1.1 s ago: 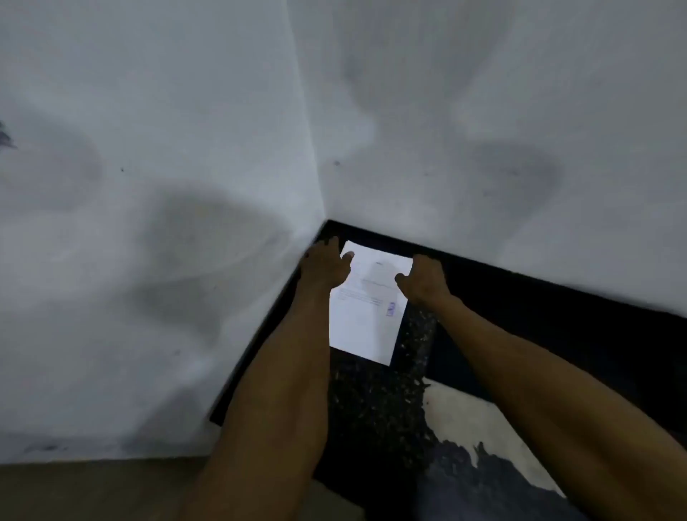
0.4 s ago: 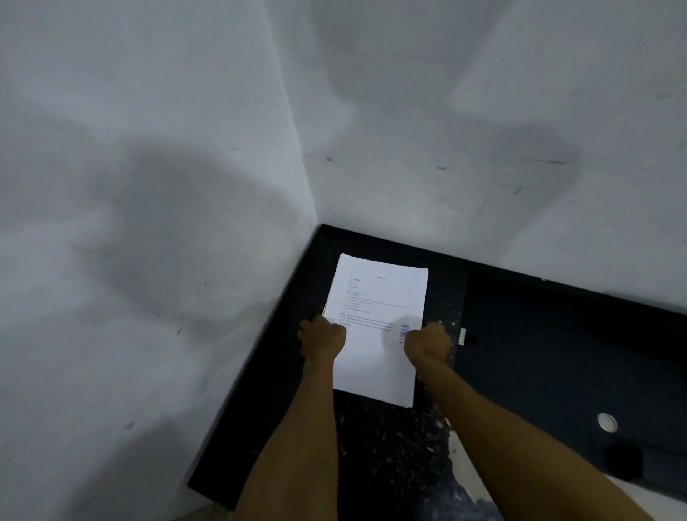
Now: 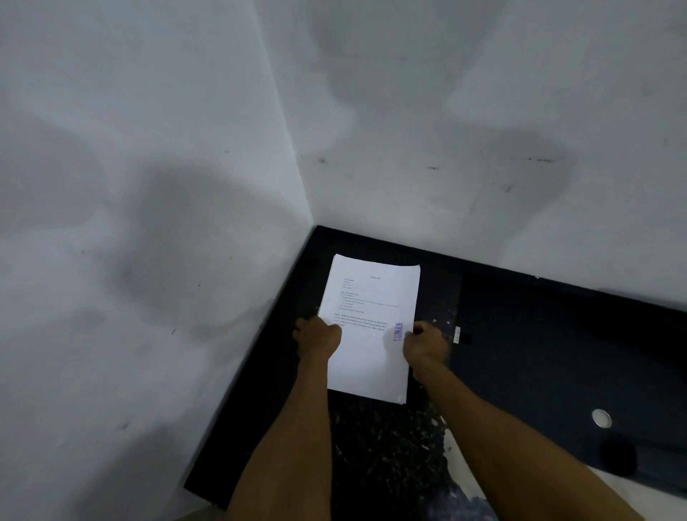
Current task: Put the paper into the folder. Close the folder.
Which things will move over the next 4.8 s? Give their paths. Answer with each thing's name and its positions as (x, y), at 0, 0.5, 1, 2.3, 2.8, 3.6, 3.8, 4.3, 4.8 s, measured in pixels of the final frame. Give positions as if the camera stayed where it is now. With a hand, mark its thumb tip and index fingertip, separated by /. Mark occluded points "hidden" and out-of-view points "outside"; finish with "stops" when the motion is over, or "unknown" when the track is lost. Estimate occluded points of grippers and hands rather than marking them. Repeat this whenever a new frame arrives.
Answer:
stack of white printed paper: (367, 327) (434, 328) (537, 360) (545, 357) (565, 372) (667, 394) outside (681, 396) (681, 396)
black folder: (585, 378) (585, 378) (585, 378) (585, 378) (585, 378) (585, 378) (585, 378) (585, 378) (611, 379)
left hand: (331, 332)/(323, 329) (389, 318)/(390, 314) (488, 344)/(486, 336) (496, 335)/(497, 333) (523, 358)/(519, 348) (624, 376)/(609, 357) (652, 394)/(649, 374) (584, 307)/(561, 285) (612, 265)/(567, 251)
right hand: (413, 335)/(409, 329) (486, 342)/(484, 335) (681, 390)/(682, 370) outside outside outside outside outside outside

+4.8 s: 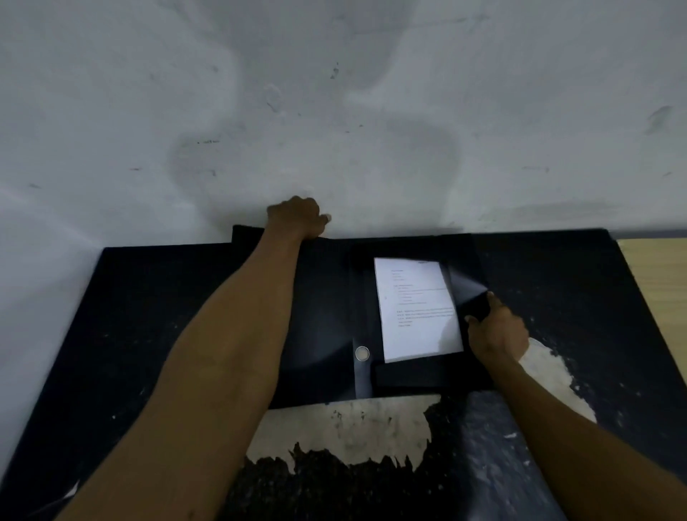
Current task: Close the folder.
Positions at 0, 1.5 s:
black folder: (360, 315) (433, 319)
left hand: (328, 218)/(306, 214) (409, 323)/(404, 287)
right hand: (470, 321)/(492, 297) (485, 329)/(485, 317)

